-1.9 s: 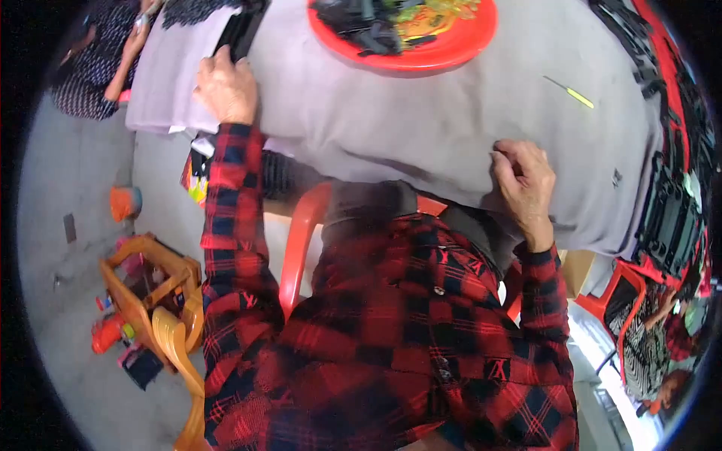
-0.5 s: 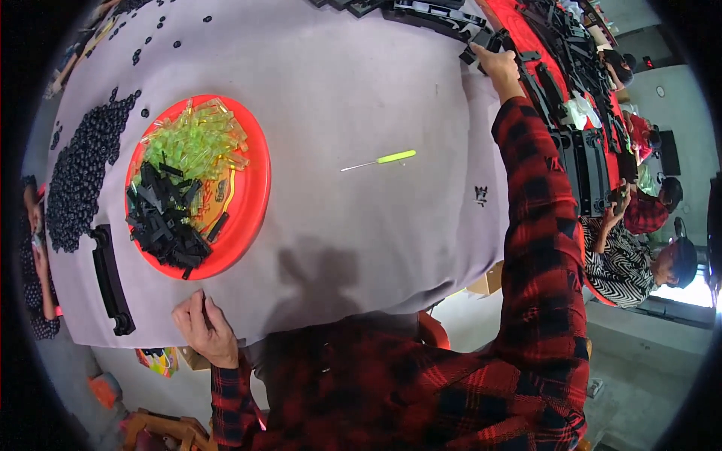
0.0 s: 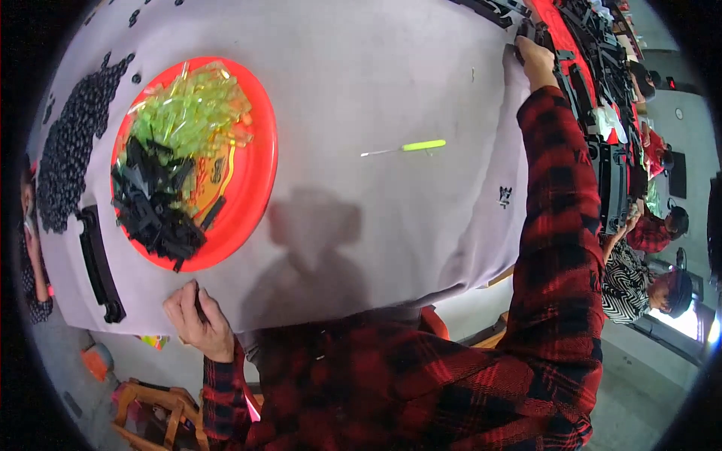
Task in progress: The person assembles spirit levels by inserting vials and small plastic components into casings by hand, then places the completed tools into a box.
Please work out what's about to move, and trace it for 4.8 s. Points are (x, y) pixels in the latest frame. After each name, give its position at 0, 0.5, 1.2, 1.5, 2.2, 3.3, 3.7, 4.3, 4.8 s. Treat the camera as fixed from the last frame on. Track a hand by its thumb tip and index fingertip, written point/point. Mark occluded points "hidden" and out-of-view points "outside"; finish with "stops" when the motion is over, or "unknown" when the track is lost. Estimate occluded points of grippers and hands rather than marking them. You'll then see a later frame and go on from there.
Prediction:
black spirit level casing: (526, 34) (462, 54) (384, 53) (315, 209) (301, 253) (301, 255) (306, 253) (319, 262) (313, 265)
left hand: (198, 291)/(189, 279) (200, 277)/(192, 267) (205, 270)/(193, 259) (225, 287)/(183, 273) (290, 266)/(270, 242) (293, 265)/(274, 245) (285, 257)/(265, 241) (304, 276)/(292, 255) (306, 276)/(299, 263)
right hand: (514, 40)/(538, 52) (457, 87)/(457, 65) (379, 103)/(403, 78) (362, 228)/(364, 202) (345, 253)/(338, 222) (248, 114)/(262, 105) (267, 139)/(283, 132) (353, 254)/(351, 243) (343, 252)/(345, 242)

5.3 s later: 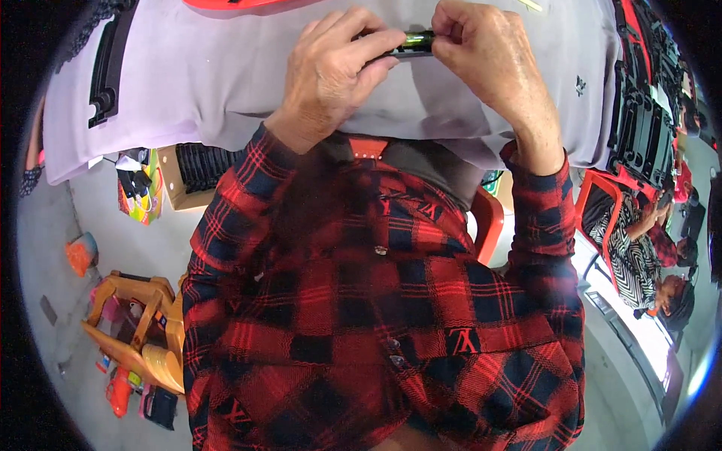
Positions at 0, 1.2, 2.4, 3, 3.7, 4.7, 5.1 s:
black spirit level casing: (411, 43) (411, 62) (406, 49) (426, 42) stops
left hand: (387, 63)/(397, 37) (409, 60)/(404, 36) (407, 59)/(399, 46) (383, 68)/(386, 49) outside (406, 68)/(420, 18) (401, 59)/(421, 3)
right hand: (448, 40)/(453, 38) (456, 35)/(462, 37) (417, 64)/(417, 58) (515, 45)/(510, 38) (511, 56)/(506, 49) (440, 65)/(443, 52) (462, 49)/(461, 57)

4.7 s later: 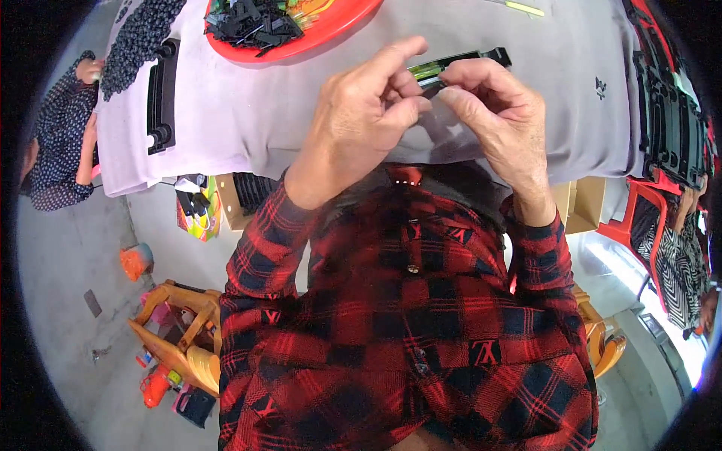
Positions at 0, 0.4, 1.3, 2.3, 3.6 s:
small black plastic cover: (434, 89) (446, 80) (431, 73) (444, 74) (442, 73)
left hand: (413, 99)/(417, 50) (409, 92)/(411, 37) (416, 97)/(410, 48) (416, 106)/(427, 82) (411, 105)/(425, 80)
right hand: (443, 91)/(444, 78) (464, 72)/(465, 79) (454, 59)/(455, 72) (461, 63)/(468, 68) (454, 96)/(449, 68)

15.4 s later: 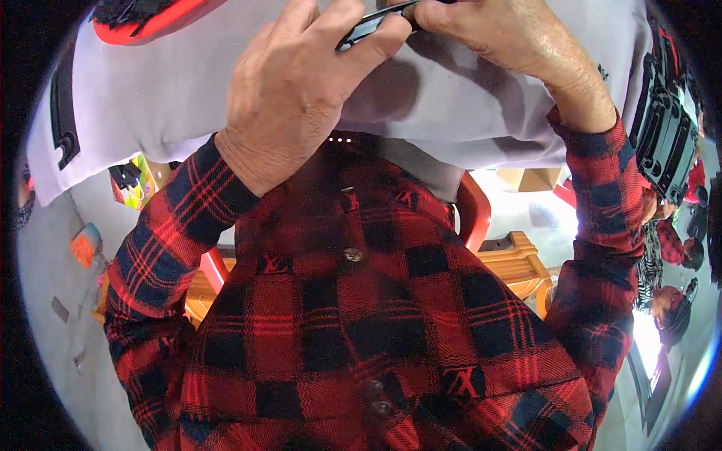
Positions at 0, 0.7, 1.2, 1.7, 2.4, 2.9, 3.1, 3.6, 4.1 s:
left hand: (336, 58)/(408, 27) (345, 55)/(356, 21) (357, 52)/(393, 20) (351, 60)/(395, 27) stops
right hand: (421, 7)/(418, 8) (425, 5)/outside (427, 3)/outside (423, 10)/(415, 5) (425, 18)/(417, 5) (423, 17)/(414, 5) stops

